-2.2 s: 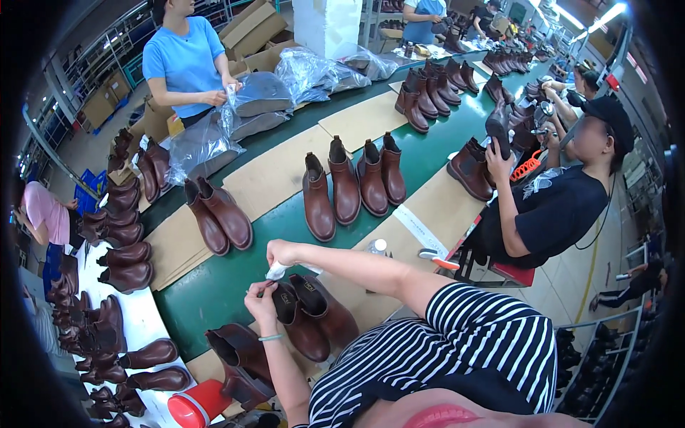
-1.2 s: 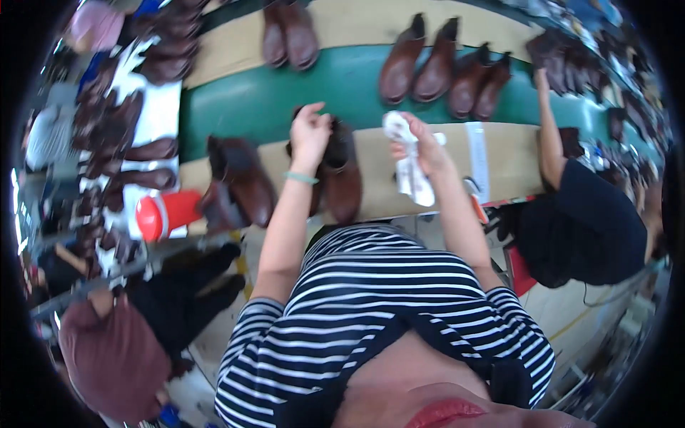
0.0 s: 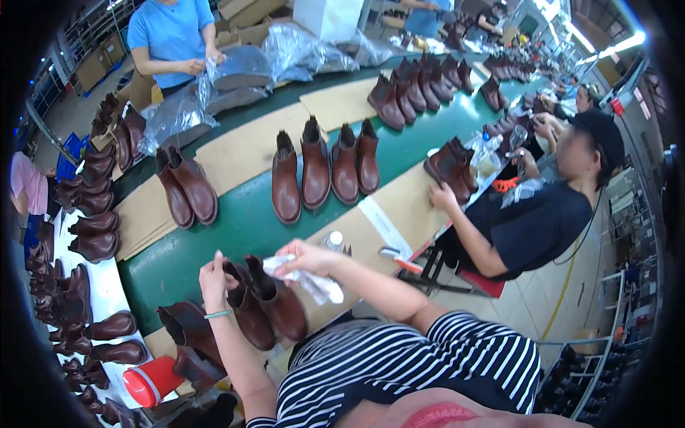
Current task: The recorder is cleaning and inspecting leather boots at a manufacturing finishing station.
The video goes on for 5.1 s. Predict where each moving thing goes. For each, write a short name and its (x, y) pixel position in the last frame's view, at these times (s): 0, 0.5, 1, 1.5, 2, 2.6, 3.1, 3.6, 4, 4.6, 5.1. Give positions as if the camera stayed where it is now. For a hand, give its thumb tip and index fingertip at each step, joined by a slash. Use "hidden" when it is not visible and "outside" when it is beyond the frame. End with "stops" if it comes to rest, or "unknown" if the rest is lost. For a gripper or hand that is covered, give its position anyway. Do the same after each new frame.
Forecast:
white cleaning cloth: (307, 278) (303, 286) (266, 308) (252, 311) (260, 310) (249, 313) (310, 296) (358, 315) (333, 326) stops
brown leather ankle boot: (247, 308) (244, 311) (238, 316) (237, 309) (241, 316) (237, 308) (238, 311) (242, 304) (234, 296) (223, 305) (224, 306)
brown leather ankle boot: (278, 301) (278, 301) (278, 301) (278, 301) (278, 301) (278, 301) (278, 301) (278, 301) (270, 288) (271, 280) (272, 281)
left hand: (224, 260)/(226, 262) (227, 300)/(201, 289) (249, 331)/(210, 321) (247, 326)/(214, 317) (253, 325)/(221, 316) (244, 329)/(212, 322) (224, 314)/(195, 311) (261, 345)/(239, 342) (245, 327)/(249, 324) (259, 329)/(237, 333) (257, 328)/(232, 337)
right hand: (276, 275)/(273, 272) (283, 279)/(274, 273) (249, 316)/(246, 310) (248, 316)/(241, 312) (253, 317)/(250, 312) (242, 319)/(239, 315) (283, 286)/(280, 282) (329, 309)/(316, 308) (291, 313)/(296, 326) (302, 318)/(299, 300) (304, 317)/(303, 300)

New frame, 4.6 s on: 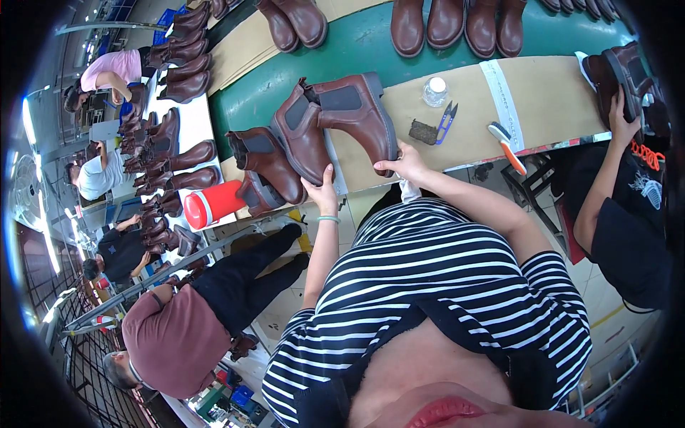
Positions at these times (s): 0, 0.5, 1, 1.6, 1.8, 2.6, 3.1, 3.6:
white cleaning cloth: (409, 189) (409, 188) (421, 162) (383, 118) (377, 123) (371, 125) (374, 129) (392, 116)
left hand: (330, 165)/(309, 164) (328, 163)/(301, 167) (335, 102)/(332, 104) (340, 99)/(345, 99) stops
right hand: (378, 166)/(385, 146) (380, 165)/(388, 147) (411, 142)/(409, 120) (354, 97)/(358, 94) (357, 102)/(361, 98) (354, 102)/(357, 99) (351, 104)/(355, 101) (373, 94)/(376, 90)

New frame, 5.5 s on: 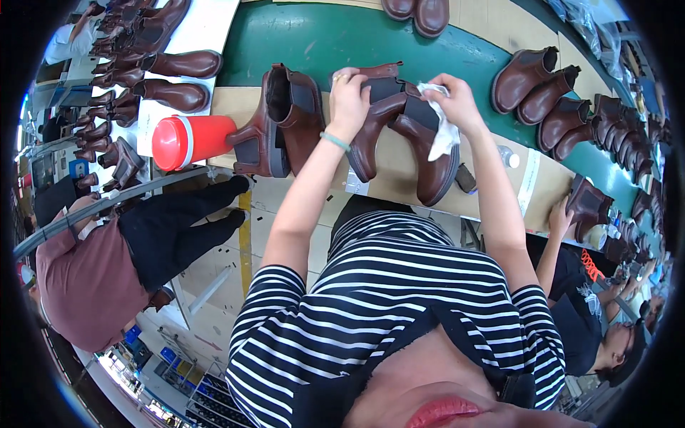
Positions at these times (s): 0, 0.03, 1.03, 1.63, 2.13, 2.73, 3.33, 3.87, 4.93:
white cleaning cloth: (442, 126) (444, 131) (467, 227) (460, 209) (515, 213) (476, 110) (449, 85) (450, 87) (441, 84)
brown leather ankle boot: (372, 118) (372, 118) (355, 113) (358, 121) (364, 118) (370, 123) (371, 127) (374, 119) (370, 121)
blue thread snips: (494, 179) (494, 179) (494, 179) (493, 188) (564, 209) (449, 42) (408, 63) (398, 70) (385, 78)
left hand: (366, 92)/(365, 83) (368, 89)/(368, 81) (355, 77)/(356, 78) (352, 85)/(354, 87) (356, 87)/(359, 87) (359, 91)/(363, 89) stops
right hand: (430, 96)/(429, 90) (435, 100)/(434, 93) (481, 193)/(481, 191) (474, 179)/(482, 184) (543, 188)/(545, 191) (434, 74)/(430, 54) (403, 94)/(398, 79) (405, 101)/(397, 86) (397, 99)/(387, 87)

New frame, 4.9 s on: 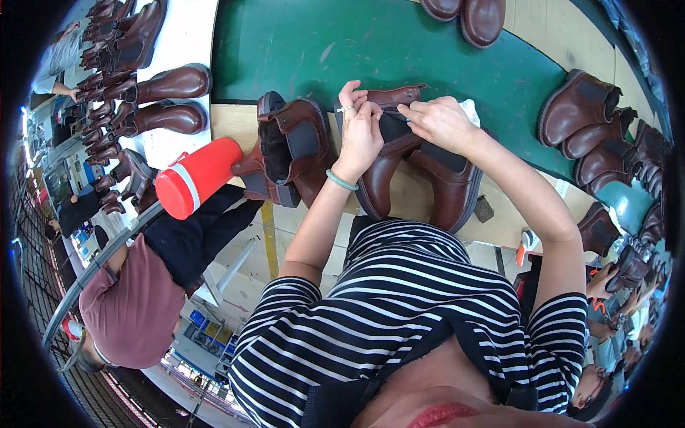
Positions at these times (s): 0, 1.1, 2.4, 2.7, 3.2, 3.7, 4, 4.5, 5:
white cleaning cloth: (469, 110) (475, 100) (478, 270) (470, 261) (462, 247) (470, 264) (506, 247) (523, 170) (559, 199)
brown leather ankle boot: (383, 144) (385, 143) (374, 138) (371, 138) (375, 132) (391, 128) (432, 95) (466, 86) (520, 62)
brown leather ankle boot: (451, 179) (451, 179) (451, 179) (449, 177) (451, 165) (464, 180) (525, 138) (546, 84) (550, 90)
blue thread snips: (399, 116) (409, 111) (512, 226) stops
left hand: (372, 116)/(377, 114) (367, 114)/(371, 114) (351, 211)/(333, 187) (379, 199)/(340, 165) (387, 188)/(353, 155) (365, 175)/(372, 153) (387, 139)/(413, 126) (421, 118)/(439, 109) (484, 77)/(496, 80)
right hand: (415, 127)/(403, 109) (430, 123)/(414, 102) (473, 238)/(466, 230) (452, 227)/(462, 202) (441, 214)/(465, 180) (466, 222)/(468, 196) (528, 191)/(521, 167) (541, 117)/(534, 115) (571, 147)/(561, 135)

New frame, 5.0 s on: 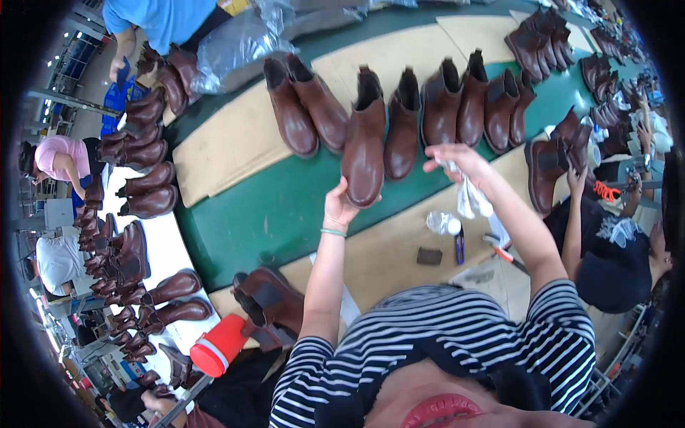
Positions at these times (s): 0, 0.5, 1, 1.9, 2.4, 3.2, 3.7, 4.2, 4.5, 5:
white cleaning cloth: (469, 195) (481, 208) (489, 191) (494, 258) (452, 284) (437, 283) (391, 230) (431, 271) (472, 288) (452, 284)
brown leather ankle boot: (364, 139) (377, 126) (384, 148) stops
brown leather ankle boot: (290, 110) (290, 110) (290, 110) (284, 207) (331, 294) stops
brown leather ankle boot: (320, 105) (320, 105) (320, 105) (323, 206) (372, 295) (371, 282) (371, 285) (362, 291) stops
left hand: (344, 178)/(361, 167) (358, 157)/(365, 149) (349, 155)/(332, 148) (305, 206)/(296, 201) (365, 299)/(352, 292) (337, 250)/(332, 251) (338, 249)/(335, 250) (397, 288)/(392, 277) (386, 318)/(385, 312) (335, 308)/(333, 304)
right hand: (439, 154)/(430, 154) (454, 165)/(446, 165) (462, 141)/(453, 146) (493, 229)/(485, 226) (431, 274)/(424, 270) (400, 272)/(398, 274) (344, 247)/(342, 243) (386, 263)/(389, 260) (437, 280)/(441, 283) (425, 287)/(426, 281)

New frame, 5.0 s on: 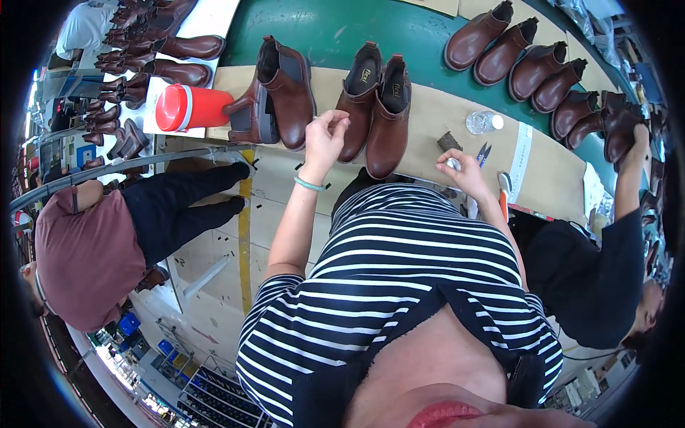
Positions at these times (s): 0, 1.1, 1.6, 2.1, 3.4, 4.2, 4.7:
white cleaning cloth: (462, 184) (452, 162) (480, 173) (508, 185) (475, 23) (467, 21) (478, 29)
brown leather ankle boot: (390, 118) (390, 122) (397, 118) (397, 122) (419, 118) stops
blue thread snips: (483, 155) (483, 155) (481, 157) (545, 157) (443, 78) (441, 81) (447, 81)
left hand: (345, 121)/(346, 117) (390, 88)/(381, 80) (388, 86)/(384, 83) (387, 86)/(388, 83) (424, 85)/(426, 81) (430, 88)/(434, 85) (431, 90)/(435, 88)
right hand: (438, 167)/(441, 164) (432, 127)/(429, 117) (469, 165)/(480, 165) (539, 165)/(535, 141) (458, 78)/(449, 75) stops

